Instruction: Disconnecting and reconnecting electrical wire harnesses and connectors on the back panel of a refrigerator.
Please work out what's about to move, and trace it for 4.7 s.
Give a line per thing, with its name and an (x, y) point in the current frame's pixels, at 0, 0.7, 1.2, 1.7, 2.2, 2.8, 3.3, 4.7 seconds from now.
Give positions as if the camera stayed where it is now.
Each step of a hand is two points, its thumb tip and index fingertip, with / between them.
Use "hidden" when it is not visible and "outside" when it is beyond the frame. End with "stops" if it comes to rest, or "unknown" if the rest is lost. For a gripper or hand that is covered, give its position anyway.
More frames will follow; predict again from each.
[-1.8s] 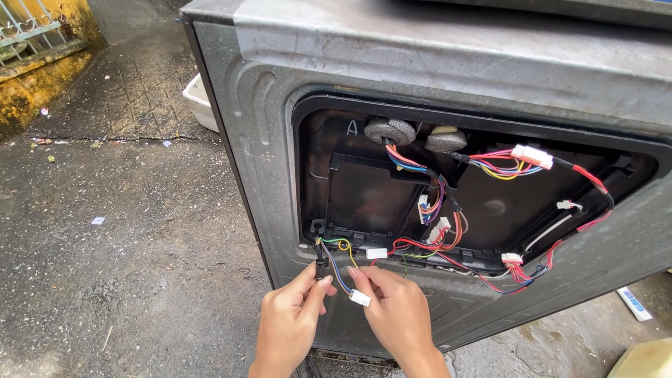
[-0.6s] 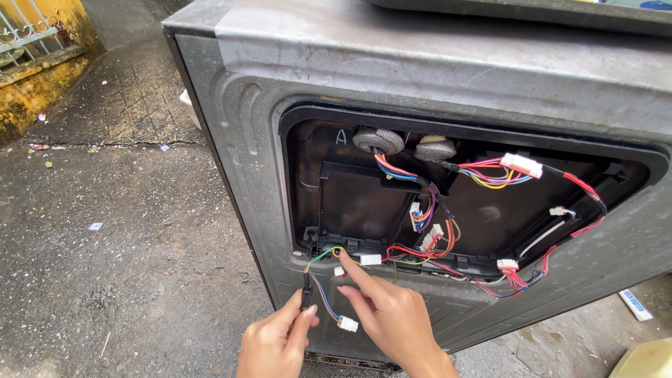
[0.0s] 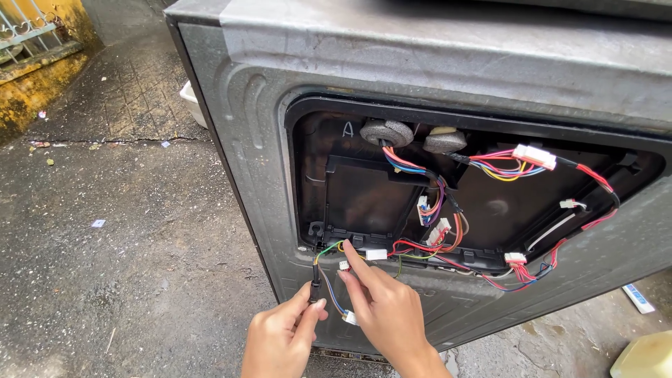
black power cord with colored wires and white connector: (316, 287) (314, 276) (314, 298) (309, 292) (309, 278) (307, 286) (305, 290) (315, 262)
left hand: (319, 307)/(321, 286) (319, 293)/(328, 278) (316, 315)/(324, 299) (309, 313)/(310, 293) (313, 291)/(318, 284) (312, 301)/(317, 285) (309, 308)/(307, 292) (318, 270)/(309, 257)
right hand: (345, 278)/(344, 246) (334, 278)/(349, 244) (336, 278)/(347, 244) (341, 291)/(341, 266) (325, 309)/(326, 287) (328, 284)/(342, 279) (327, 278)/(340, 261) (317, 294)/(333, 249)

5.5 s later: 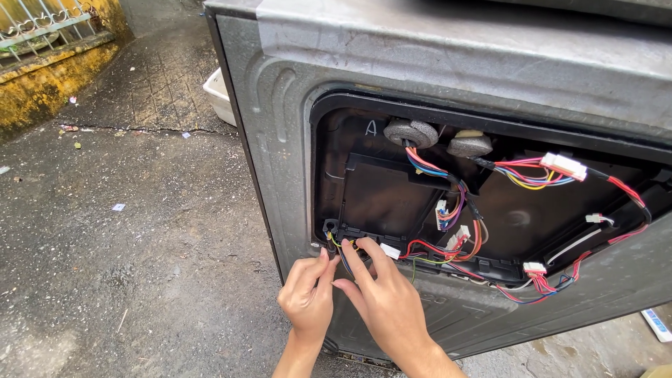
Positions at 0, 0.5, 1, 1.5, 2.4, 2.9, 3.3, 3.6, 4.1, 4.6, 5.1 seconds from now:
left hand: (333, 258)/(332, 257) (334, 256)/(329, 253) (334, 255)/(329, 254) (331, 256)/(328, 251) (330, 251)/(328, 233) (330, 252)/(330, 245) (331, 255)/(330, 252) (330, 257)/(329, 255) (332, 257)/(327, 254) (331, 264)/(325, 263) (331, 260)/(330, 258)
right hand: (341, 279)/(346, 245) (347, 269)/(346, 243) (346, 258)/(344, 246) (345, 257)/(344, 245) (351, 266)/(344, 250) (350, 269)/(342, 253) (351, 277)/(348, 259) (353, 284)/(357, 264) (350, 283)/(359, 269) (355, 283)/(359, 276) (356, 285)/(358, 278)

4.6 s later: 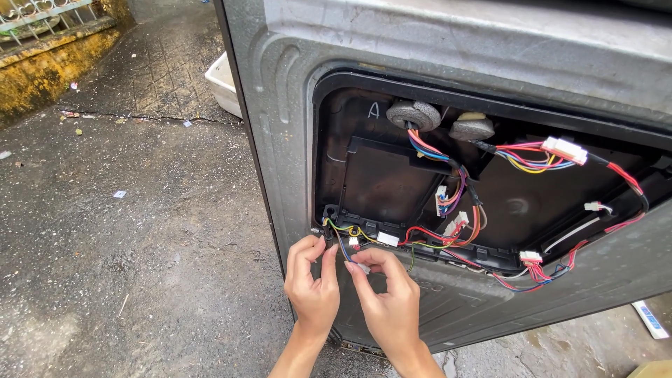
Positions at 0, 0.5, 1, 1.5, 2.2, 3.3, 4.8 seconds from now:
black power cord with colored wires and white connector: (330, 238) (332, 238) (331, 238) (331, 238) (321, 224) (323, 242) (324, 248)
left hand: (330, 248)/(324, 247) (330, 244)/(329, 242) (331, 244)/(326, 241) (331, 249)/(325, 238) (330, 237)/(319, 219) (335, 264)/(320, 243) (326, 264)/(321, 250)
right hand: (353, 267)/(357, 260) (354, 269)/(356, 262) (350, 271)/(351, 265) (371, 268)/(376, 267) (381, 266)/(378, 252) (350, 291)/(352, 265) (376, 266)/(363, 253)

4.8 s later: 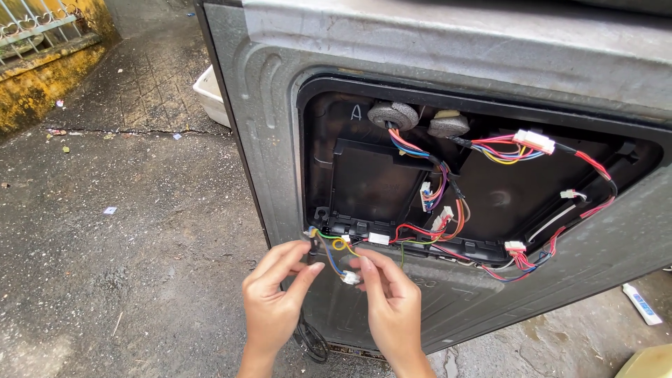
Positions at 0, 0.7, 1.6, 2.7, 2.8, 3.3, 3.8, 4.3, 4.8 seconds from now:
black power cord with colored wires and white connector: (315, 250) (331, 242) (331, 238) (318, 254) (314, 262) (313, 278) (318, 246) (318, 233) (321, 232)
left hand: (317, 265)/(311, 251) (329, 255)/(328, 235) (327, 248)/(326, 229) (317, 267)/(318, 248) (313, 275)/(314, 255) (310, 294)/(313, 270) (317, 259)/(316, 240) (317, 243)/(312, 229) (320, 241)/(314, 225)
right hand: (366, 264)/(354, 253) (365, 254)/(364, 238) (351, 248)/(349, 234) (341, 245)/(348, 229) (341, 246)/(348, 229) (340, 248)/(340, 228) (355, 240)/(336, 226) (353, 239)/(338, 221) (344, 240)/(336, 224)

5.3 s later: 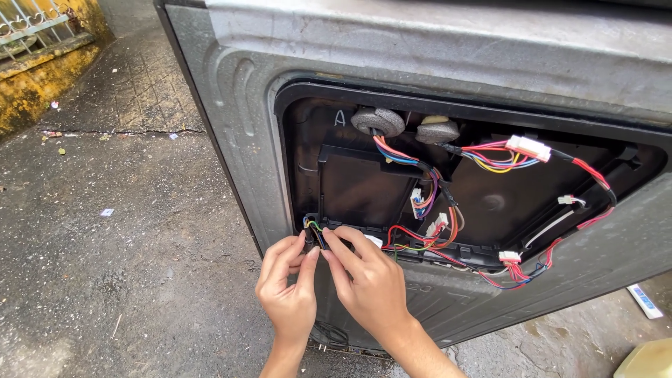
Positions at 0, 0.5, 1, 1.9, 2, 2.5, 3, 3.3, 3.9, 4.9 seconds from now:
left hand: (314, 251)/(305, 236) (316, 257)/(306, 242) (316, 251)/(311, 240) (318, 244)/(314, 239) (318, 243)/(314, 237) (316, 243)/(317, 239) (315, 242)/(315, 244) (315, 244)/(313, 239) (317, 233)/(315, 231) (315, 235)/(312, 231)

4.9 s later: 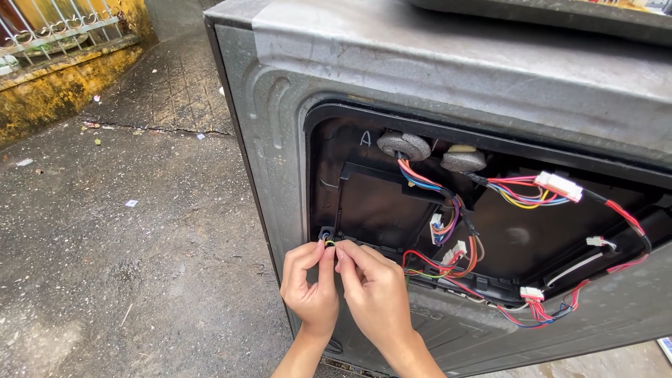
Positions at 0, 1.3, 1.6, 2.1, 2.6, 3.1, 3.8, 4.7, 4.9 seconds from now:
right hand: (344, 255)/(333, 251) (344, 265)/(331, 246) (344, 265)/(330, 245) (335, 268)/(323, 253) (338, 256)/(330, 259) (331, 267)/(326, 253) (337, 278)/(330, 247) (331, 277)/(325, 253) (325, 286)/(330, 253)

